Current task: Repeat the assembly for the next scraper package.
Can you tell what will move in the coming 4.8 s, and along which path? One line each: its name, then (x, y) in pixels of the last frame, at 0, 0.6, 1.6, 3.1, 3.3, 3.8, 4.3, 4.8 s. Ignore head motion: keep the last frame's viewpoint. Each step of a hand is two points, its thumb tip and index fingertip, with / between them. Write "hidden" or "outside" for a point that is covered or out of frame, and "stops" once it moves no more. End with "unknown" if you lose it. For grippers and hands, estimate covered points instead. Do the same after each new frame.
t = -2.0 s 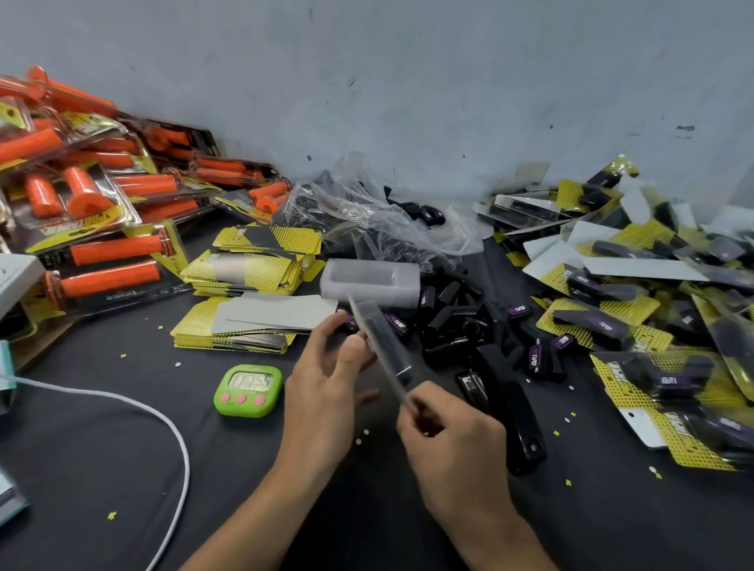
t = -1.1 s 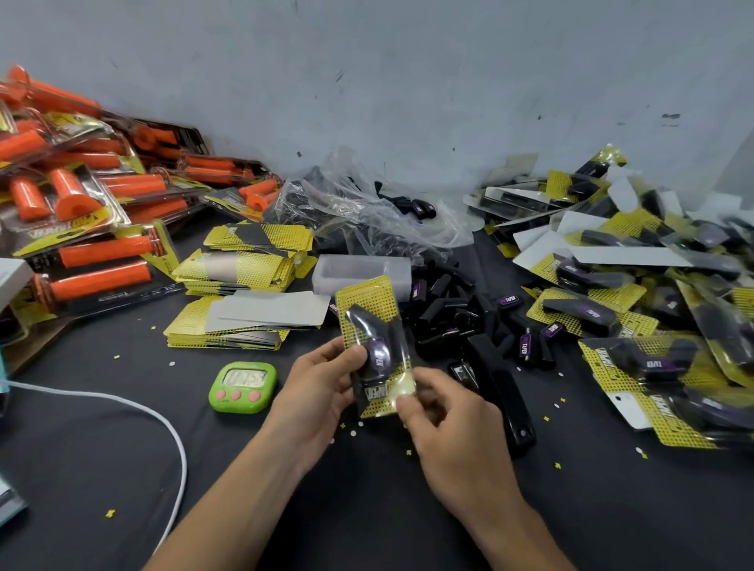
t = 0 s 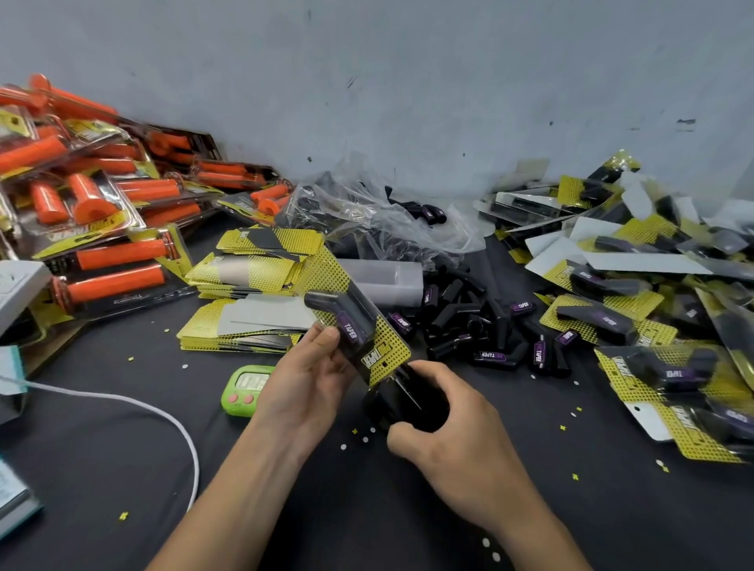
yellow blister package with black scraper: (351, 318) (368, 318) (371, 321) (368, 361) (391, 380) hidden hidden hidden
black stapler: (409, 400) (410, 397) (410, 399) (486, 445) stops
yellow backing card with white back: hidden hidden hidden hidden hidden (282, 312) (304, 310) (297, 304)
small stack of translucent blister shells: (379, 283) (379, 283) (379, 283) (379, 283) (379, 283) (379, 283) (379, 283) (363, 280)
left hand: (343, 332)/(355, 312) (364, 340)/(376, 317) (366, 344)/(375, 320) (319, 310)/(347, 317) (340, 332)/(347, 322) (374, 333)/(383, 334) (278, 331)/(298, 297) (259, 299)/(285, 293)
right hand: (395, 441)/(392, 381) (402, 424)/(400, 374) (395, 418)/(396, 375) (396, 403)/(384, 411) (428, 404)/(427, 420) (611, 383)/(595, 391) (370, 296)/(359, 293) (401, 289)/(388, 283)

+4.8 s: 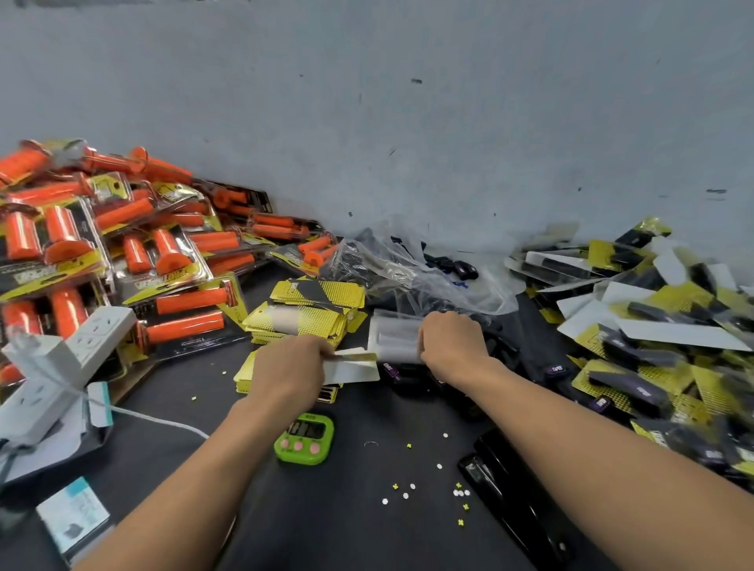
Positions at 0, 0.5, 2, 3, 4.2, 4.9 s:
yellow backing card with white back: (344, 359) (292, 320) (458, 450) (517, 380) (571, 490) (571, 490)
clear plastic blister shell: hidden hidden (412, 473) (415, 467) (417, 429) (419, 434)
black angled scraper: hidden hidden hidden hidden (442, 358) (410, 419)
left hand: (310, 352)/(332, 346) (278, 316)/(280, 306) (388, 422)/(367, 379) (378, 456)/(416, 427) (395, 422)/(391, 396) (392, 430)/(393, 405)
right hand: (438, 348)/(425, 341) (399, 331)/(403, 341) (486, 426)/(476, 422) (536, 384)/(535, 382) (464, 360)/(463, 351) (425, 398)/(408, 399)

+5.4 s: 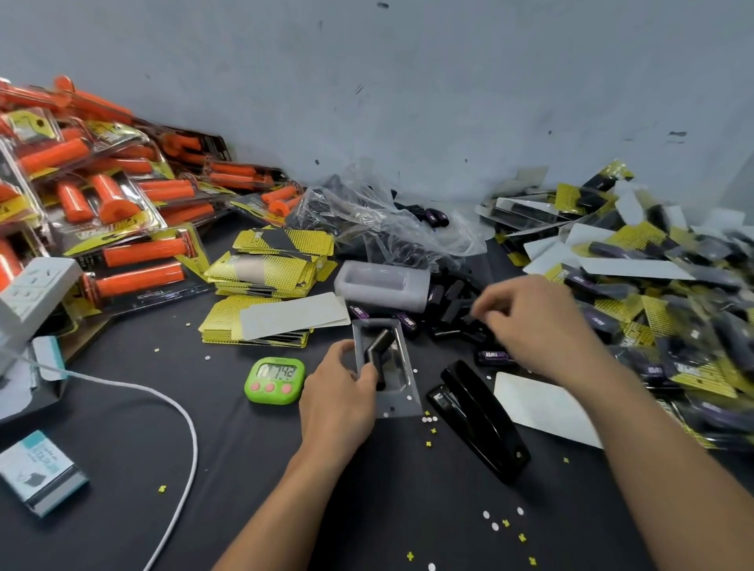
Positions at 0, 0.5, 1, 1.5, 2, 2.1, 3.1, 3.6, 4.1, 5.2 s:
yellow backing card with white back: (547, 409) (536, 402) (460, 365) (408, 424) (411, 423) (411, 424) (408, 427) (405, 427) (397, 424) (402, 413)
clear plastic blister shell: (386, 367) (384, 366) (383, 368) (384, 356) (382, 354) (384, 353) (385, 357) (382, 355) (375, 353) (376, 345)
left hand: (368, 360)/(357, 340) (363, 368)/(355, 341) (358, 365)/(359, 362) (361, 381)/(368, 379) (375, 377)/(373, 374) (379, 380)/(375, 375) (352, 388)/(344, 344) (361, 388)/(356, 354) (358, 378)/(350, 354) (370, 393)/(342, 323)
right hand: (487, 316)/(468, 323) (559, 442)/(556, 413) (445, 384)/(462, 369) (389, 444)/(407, 405) (395, 446)/(416, 409) (396, 447)/(421, 404) (393, 448)/(408, 408) (382, 454)/(416, 399) (383, 453)/(408, 380) (378, 430)/(431, 376)

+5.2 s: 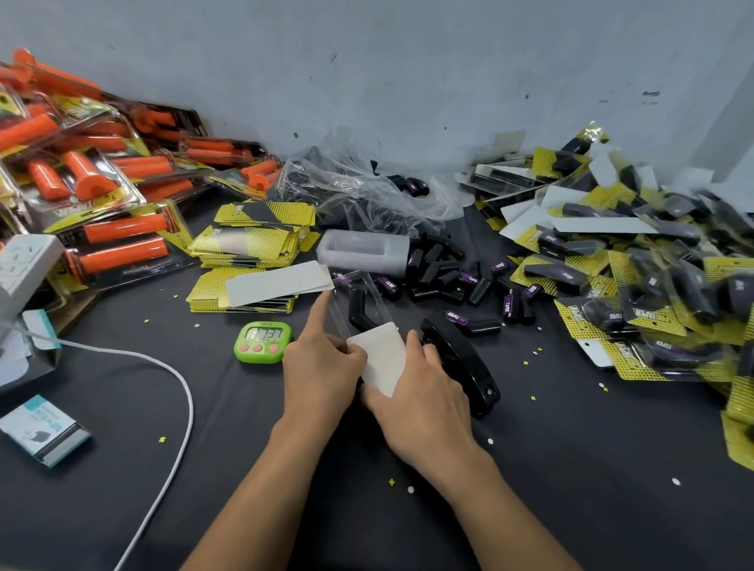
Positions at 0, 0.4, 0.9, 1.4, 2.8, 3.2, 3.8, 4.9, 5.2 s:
yellow backing card with white back: (383, 363) (388, 391) (389, 389) (390, 381) (358, 356) (357, 334) (358, 317) (358, 318) (341, 334)
clear plastic blister shell: (358, 305) (362, 301) (377, 301) (381, 295) (342, 291) hidden hidden (366, 306) (345, 333)
black angled scraper: (358, 310) (359, 304) (380, 302) (383, 297) hidden hidden hidden hidden (340, 319)
left hand: (354, 349)/(325, 286) (353, 346)/(344, 297) (357, 347)/(363, 319) (346, 342)/(365, 325) (332, 345)/(330, 326) (332, 325)/(318, 306) (332, 315)/(306, 275) (347, 302)/(324, 284) (352, 326)/(363, 319)
right hand: (362, 381)/(411, 332) (390, 377)/(393, 359) (395, 357)/(394, 378) (402, 348)/(412, 383) (388, 296)/(383, 308) (392, 261)/(383, 247) (368, 335)/(391, 283) (383, 356)/(391, 354) (360, 382)/(352, 358)

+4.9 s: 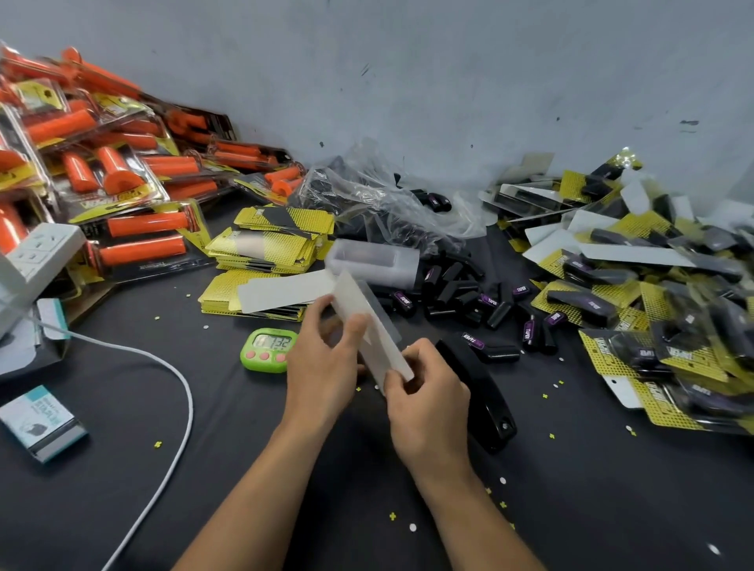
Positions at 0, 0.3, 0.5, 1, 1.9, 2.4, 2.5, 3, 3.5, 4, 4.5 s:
black stapler: (481, 398) (481, 398) (481, 398) (481, 398) (419, 381) (406, 374) (405, 374) (408, 369) (419, 365) (482, 385) (482, 385)
yellow backing card with white back: (370, 332) (351, 347) (358, 342) (360, 340) (357, 319) (363, 311) (363, 311) (365, 313) (359, 317) (373, 327) (504, 297)
clear plastic blister shell: (379, 320) (355, 347) (360, 344) (362, 342) (355, 322) (359, 318) (359, 318) (360, 319) (356, 321) (368, 328) (500, 295)
black angled scraper: hidden (351, 332) (357, 331) (357, 330) (347, 313) (350, 313) (350, 313) (351, 314) (346, 312) (361, 318) (496, 287)
left hand: (360, 314)/(337, 294) (363, 340)/(375, 334) (362, 341)/(375, 323) (361, 341)/(364, 316) (350, 324)/(355, 290) (352, 322)/(361, 290) (353, 321)/(363, 291) (359, 322)/(365, 290) (353, 319)/(359, 291) (367, 328)/(375, 296) (357, 320)/(364, 306)
right hand: (393, 375)/(402, 373) (367, 401)/(360, 375) (378, 380)/(394, 331) (388, 372)/(390, 342) (389, 407)/(421, 357) (381, 395)/(395, 359) (381, 394)/(395, 358) (380, 384)/(396, 361) (393, 382)/(402, 360) (407, 355)/(416, 316) (513, 325)/(509, 310)

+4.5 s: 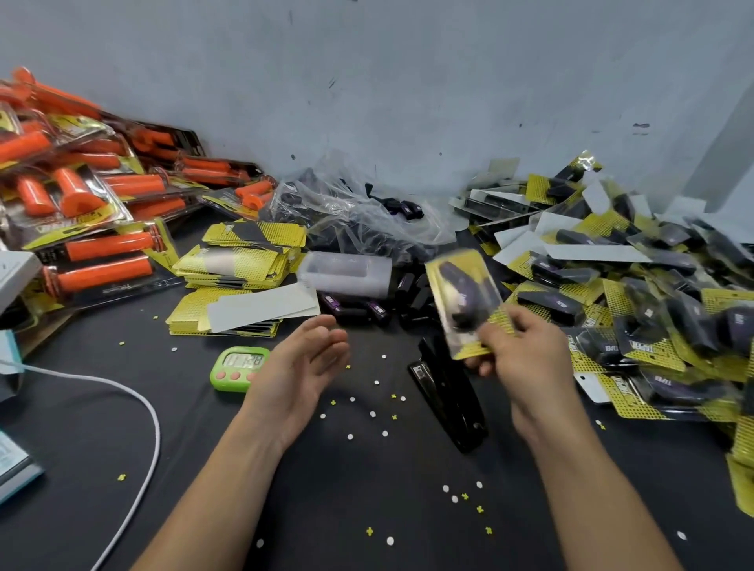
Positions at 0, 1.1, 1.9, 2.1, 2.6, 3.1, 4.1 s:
yellow backing card with white back: (470, 304) (559, 337) (563, 350) stops
clear plastic blister shell: (468, 301) (564, 341) (563, 350) stops
black angled scraper: (464, 293) (572, 340) (559, 346) stops
clear plastic blister shell: hidden hidden hidden hidden (355, 232) (372, 353) (362, 370)
left hand: (328, 335)/(335, 321) (379, 341)/(386, 350) (325, 325)/(314, 288) (324, 327)/(312, 289) (321, 324)/(307, 288) (300, 329)/(302, 293) (346, 355)/(346, 326)
right hand: (482, 330)/(476, 316) (564, 343)/(577, 312) (384, 290)/(373, 278) (382, 277)/(377, 272) (390, 250)/(375, 256) (365, 400)/(375, 395) (426, 304)/(417, 292)

